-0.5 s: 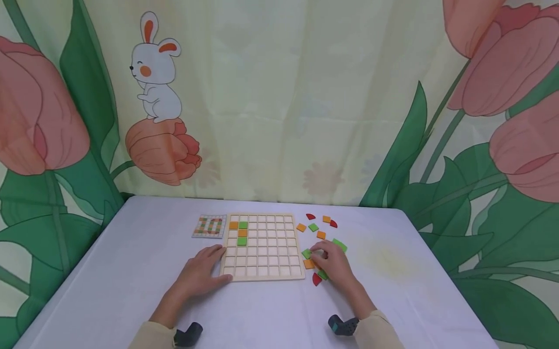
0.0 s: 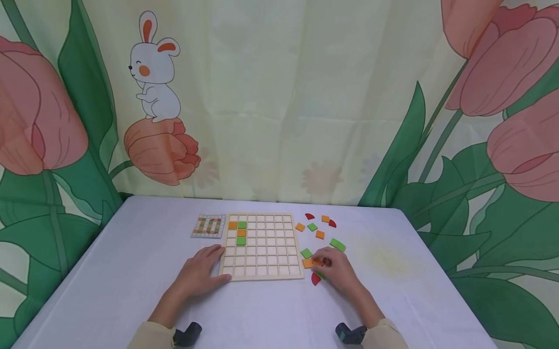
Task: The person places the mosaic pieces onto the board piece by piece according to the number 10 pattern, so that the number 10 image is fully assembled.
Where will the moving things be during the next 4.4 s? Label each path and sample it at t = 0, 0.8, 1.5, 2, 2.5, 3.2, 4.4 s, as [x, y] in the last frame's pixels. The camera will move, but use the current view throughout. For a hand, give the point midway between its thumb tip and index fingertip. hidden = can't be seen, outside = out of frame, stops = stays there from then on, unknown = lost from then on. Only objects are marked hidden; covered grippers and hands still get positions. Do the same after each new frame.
orange square tile: [307, 263] [306, 263] [295, 257] [280, 253] [267, 251] [248, 252] [240, 250]
right hand: [313, 264] [310, 265] [299, 258] [284, 253] [271, 253] [252, 252] [244, 254]

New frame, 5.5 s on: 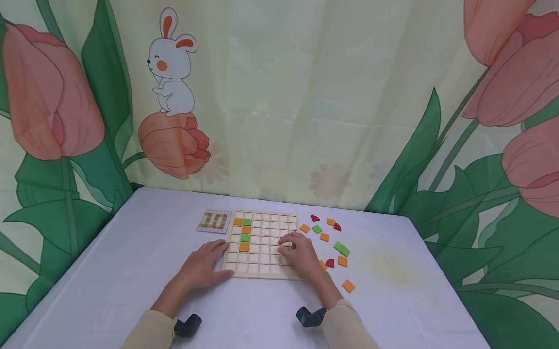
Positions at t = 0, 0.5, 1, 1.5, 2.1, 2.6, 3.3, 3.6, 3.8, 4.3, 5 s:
green square tile: [309, 255] [309, 255] [309, 255] [308, 253] [286, 250] [257, 255] [243, 257] stops
right hand: [280, 247] [296, 250] [309, 256] [310, 254] [288, 252] [260, 258] [246, 260] [245, 260] [246, 260] [256, 259] [296, 261]

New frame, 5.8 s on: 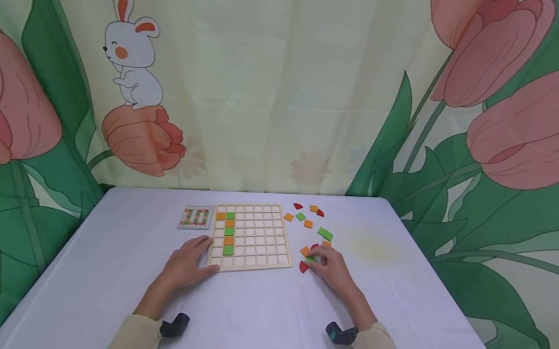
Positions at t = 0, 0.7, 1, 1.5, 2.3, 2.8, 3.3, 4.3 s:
orange square tile: [305, 251] [304, 252] [302, 253] [296, 250] [249, 249] [239, 252] stops
right hand: [309, 261] [306, 258] [303, 257] [297, 252] [252, 251] [243, 253] [249, 251] [287, 224]

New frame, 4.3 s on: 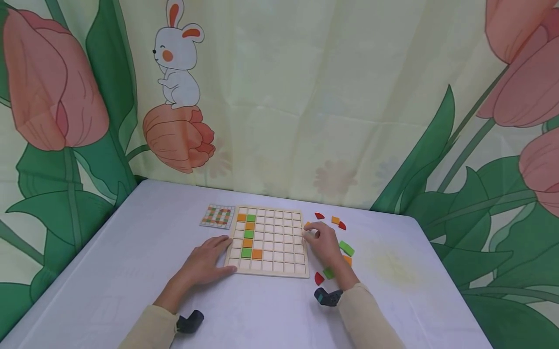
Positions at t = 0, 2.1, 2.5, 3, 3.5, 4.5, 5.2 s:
orange square tile: [307, 226] [283, 234] [264, 240] [245, 248] [236, 252] stops
right hand: [306, 233] [286, 235] [267, 243] [246, 250] [239, 253] [250, 252] [298, 240]

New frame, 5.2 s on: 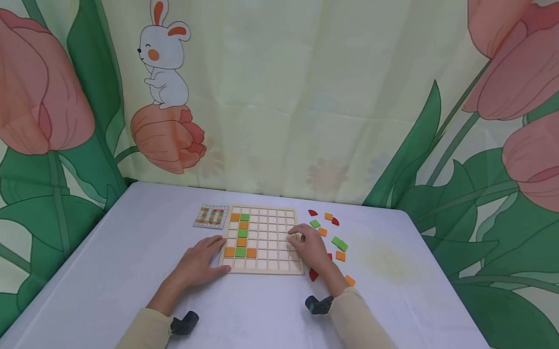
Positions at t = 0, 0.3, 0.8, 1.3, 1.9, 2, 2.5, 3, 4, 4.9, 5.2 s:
red quarter-circle tile: [313, 212] [313, 212] [313, 212] [312, 212] [308, 214] [306, 214] [285, 216] [266, 220] stops
right hand: [291, 237] [303, 228] [313, 221] [314, 214] [311, 215] [310, 216] [290, 218] [271, 222] [269, 221] [298, 224] [308, 226]

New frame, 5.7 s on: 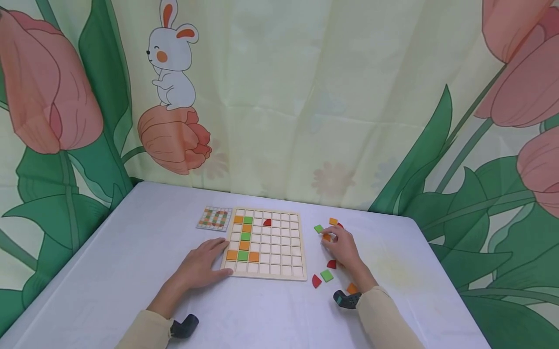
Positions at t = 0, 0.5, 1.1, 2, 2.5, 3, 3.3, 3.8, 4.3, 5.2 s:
orange square tile: [326, 237] [324, 238] [307, 233] [280, 224] stops
red quarter-circle tile: [340, 226] [340, 226] [340, 226] [340, 226] [340, 226] [340, 226] [340, 226] [340, 227] [340, 228] [327, 231]
right hand: [324, 237] [327, 238] [310, 234] [283, 227] [277, 225] [283, 227] [296, 229] [316, 231] [336, 230] [328, 234]

